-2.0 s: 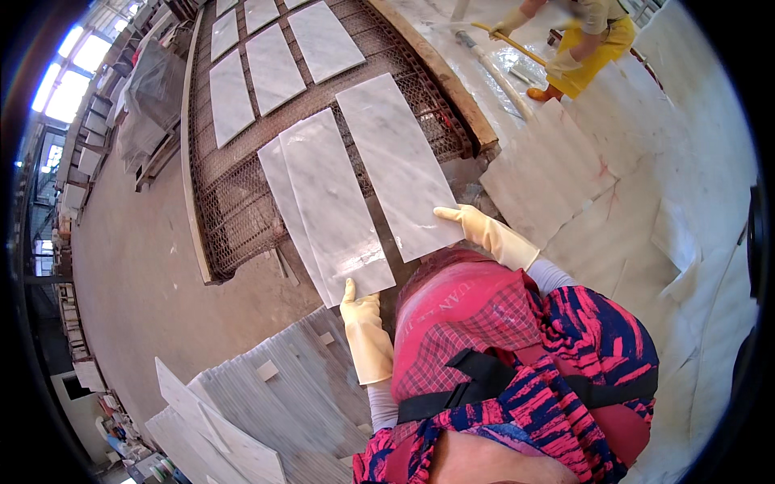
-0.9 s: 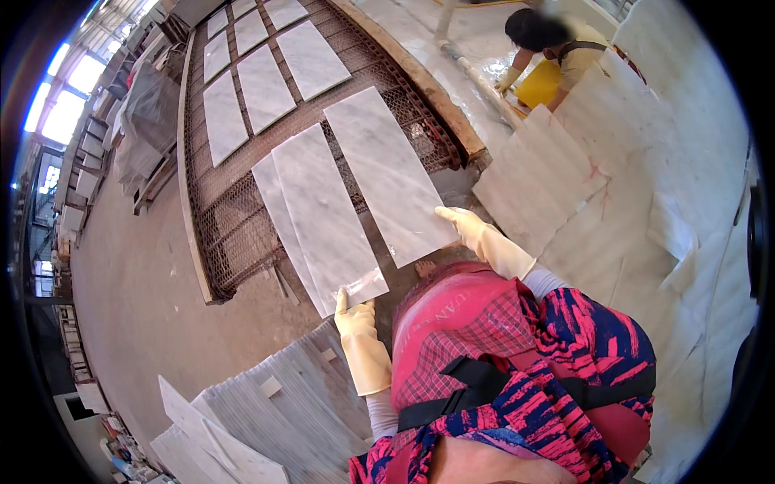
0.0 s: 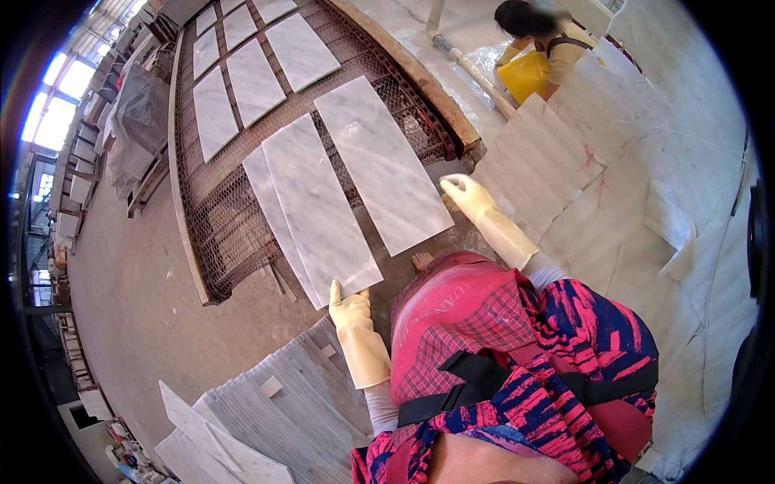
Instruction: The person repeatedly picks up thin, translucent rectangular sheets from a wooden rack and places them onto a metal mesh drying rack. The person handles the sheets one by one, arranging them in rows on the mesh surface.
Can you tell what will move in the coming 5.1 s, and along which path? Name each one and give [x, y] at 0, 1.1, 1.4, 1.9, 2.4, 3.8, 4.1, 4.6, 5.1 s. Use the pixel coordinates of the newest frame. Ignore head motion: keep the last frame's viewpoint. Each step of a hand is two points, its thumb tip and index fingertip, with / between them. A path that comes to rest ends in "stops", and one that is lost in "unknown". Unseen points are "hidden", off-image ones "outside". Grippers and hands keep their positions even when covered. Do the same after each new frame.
white marble tile: [317, 206] [331, 195] [315, 209] [322, 199] [327, 193] [350, 163] [326, 199] [257, 227] [232, 247]
white marble tile: [280, 223] [289, 218] [291, 249] [311, 244] [319, 242] [313, 229] [308, 237] [307, 189] [305, 207]
left hand: [332, 285]/[352, 278] [313, 290]/[329, 274] [315, 305]/[332, 290] [336, 301]/[370, 287] [347, 301]/[359, 289] [335, 293]/[348, 283] [339, 297]/[355, 281] [346, 311]/[354, 297] [264, 333]/[271, 312]
right hand: [442, 182]/[443, 182] [363, 252]/[372, 253] [366, 237]/[373, 238] [380, 221]/[383, 222] [388, 210]/[388, 210] [413, 166]/[411, 154] [382, 217]/[380, 211] [294, 236]/[295, 235] [276, 274]/[271, 273]

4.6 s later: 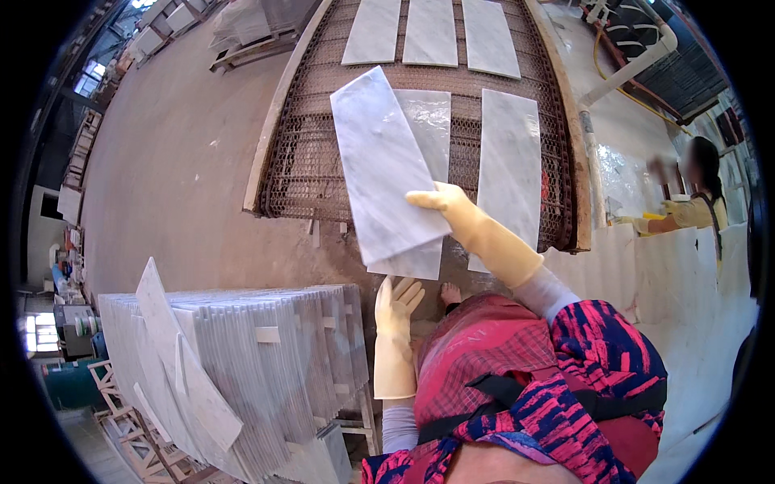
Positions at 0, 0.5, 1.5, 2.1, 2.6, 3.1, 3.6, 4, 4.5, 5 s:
white marble tile: [510, 172] [510, 172] [510, 172] [510, 172] [505, 176] [498, 183] [494, 179] stops
white marble tile: [385, 167] [337, 164] [333, 165] [339, 159] stops
white marble tile: [424, 163] [412, 176] [412, 176] [412, 176] [412, 170] [412, 164] stops
left hand: [385, 281]/[394, 272] [308, 254]/[320, 240] [304, 245]/[306, 241] [347, 263]/[360, 255] [401, 239]/[408, 237] [439, 250]/[453, 259] [457, 252]/[465, 259] [460, 250]/[467, 257] [457, 249]/[465, 256] [399, 268]/[419, 265]
right hand: [410, 197]/[403, 195] [353, 212]/[344, 208] [505, 227]/[492, 224] [519, 254]/[519, 277] [513, 238]/[499, 246] [496, 256]/[487, 259] [498, 260]/[493, 269] [499, 257]/[493, 265] [503, 251]/[493, 265] [526, 276]/[518, 277]

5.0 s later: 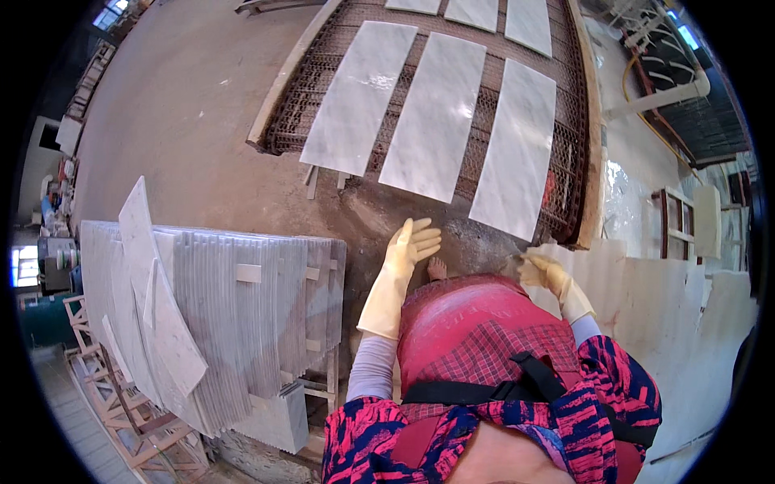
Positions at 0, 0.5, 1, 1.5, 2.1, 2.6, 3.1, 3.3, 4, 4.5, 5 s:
left hand: [405, 221]/[425, 223] [338, 327]/[362, 324] [328, 335]/[350, 332] [324, 358]/[340, 355] [335, 385]/[346, 381] [351, 398]/[359, 392] [358, 432]/[363, 424] [359, 428]/[364, 420] [331, 438]/[338, 432] [324, 445]/[331, 439] [323, 442]/[332, 435]
right hand: [532, 257]/[523, 258] [510, 263]/[507, 268] [491, 278]/[487, 284] [483, 361]/[481, 365] [469, 354]/[467, 349] [503, 393]/[498, 392] [505, 394]/[500, 393] [503, 401]/[499, 399] [445, 418]/[444, 415] [418, 432]/[420, 425] [437, 432]/[437, 427]

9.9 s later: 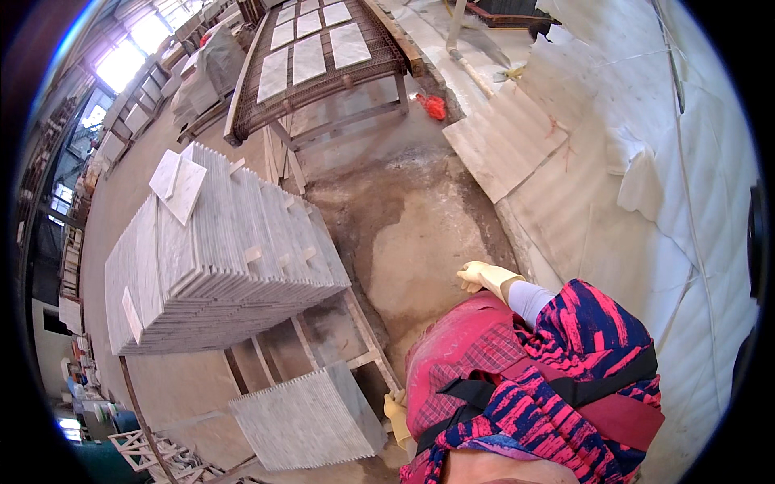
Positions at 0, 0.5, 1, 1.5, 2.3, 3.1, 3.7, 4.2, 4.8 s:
right hand: [458, 272]/[461, 276] [456, 275]/[460, 281] [461, 274]/[463, 278] [461, 273]/[463, 280] [456, 275]/[458, 279] [443, 275]/[444, 279] [442, 274]/[441, 277] [447, 276]/[447, 274] [447, 261]/[450, 264]

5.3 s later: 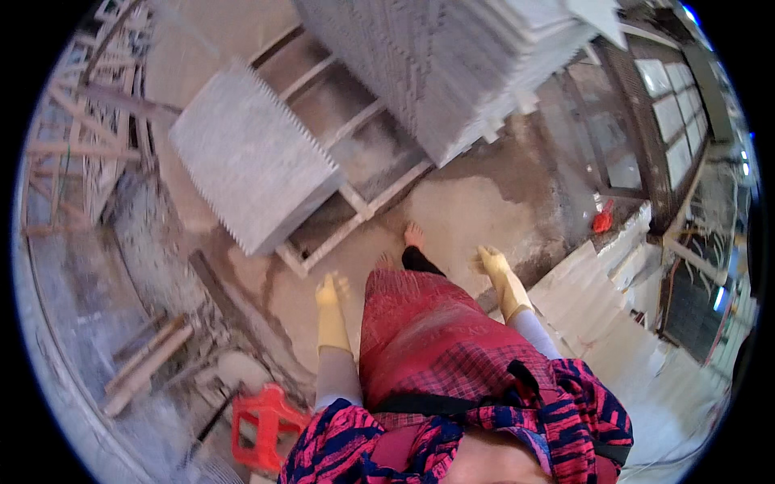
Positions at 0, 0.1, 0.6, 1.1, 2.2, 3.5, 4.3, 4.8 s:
white marble tile: hidden hidden [280, 236] [281, 240] [286, 245] [288, 241] [302, 258] [292, 255]
white marble tile: hidden hidden hidden hidden [281, 232] [281, 232] [294, 248] [281, 249]
left hand: [326, 280]/[333, 280] [299, 294]/[309, 292] [250, 296]/[257, 297] [234, 271]/[239, 279] [238, 287]/[242, 283] [233, 278]/[237, 282] [241, 286]/[241, 291] [242, 276]/[231, 280]
right hand: [469, 256]/[466, 259] [445, 266]/[441, 266] [361, 239]/[367, 238] [293, 187]/[314, 170] [290, 191]/[314, 174] [297, 189]/[312, 187] [319, 206]/[329, 207] [320, 225]/[314, 213]

